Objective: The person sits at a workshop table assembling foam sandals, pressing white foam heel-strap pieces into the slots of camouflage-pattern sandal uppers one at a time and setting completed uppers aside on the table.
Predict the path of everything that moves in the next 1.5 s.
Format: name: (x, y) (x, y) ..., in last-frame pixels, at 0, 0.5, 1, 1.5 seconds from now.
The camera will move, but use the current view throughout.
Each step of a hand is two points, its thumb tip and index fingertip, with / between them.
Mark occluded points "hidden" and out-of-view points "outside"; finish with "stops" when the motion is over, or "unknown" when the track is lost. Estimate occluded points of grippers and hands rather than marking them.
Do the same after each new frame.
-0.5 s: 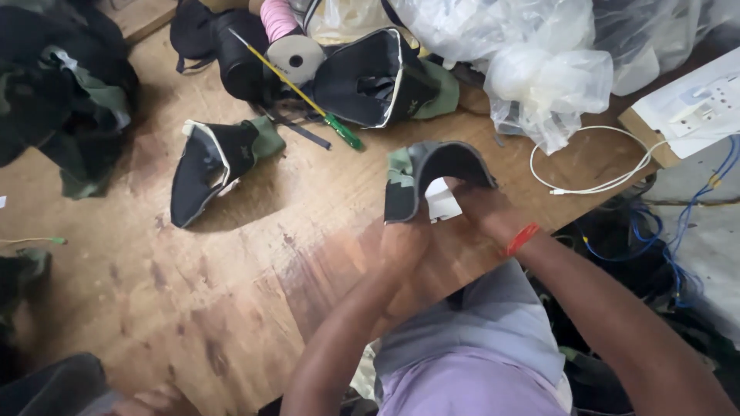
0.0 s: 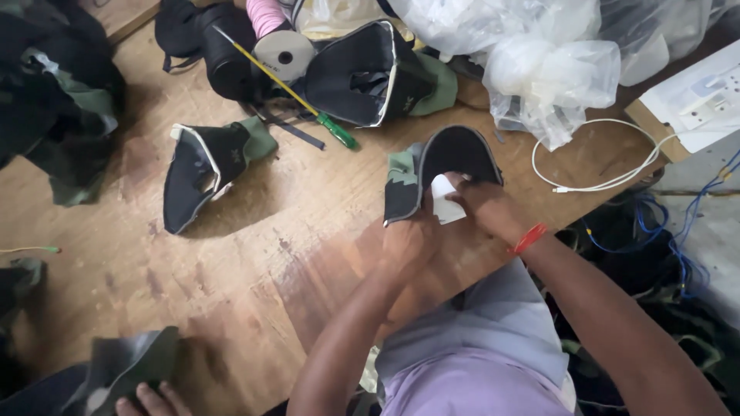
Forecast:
black and green camouflage sandal upper: (439, 164) (443, 164) (422, 140) (445, 130)
white foam heel piece: (446, 199) (445, 198) (451, 202) (461, 191)
left hand: (436, 219)/(424, 184) (450, 212)/(437, 178) (446, 209)/(437, 184) (436, 207)/(432, 181)
right hand: (450, 198)/(452, 178) (449, 190)/(453, 178) (408, 179)/(409, 180) (427, 170)/(434, 163)

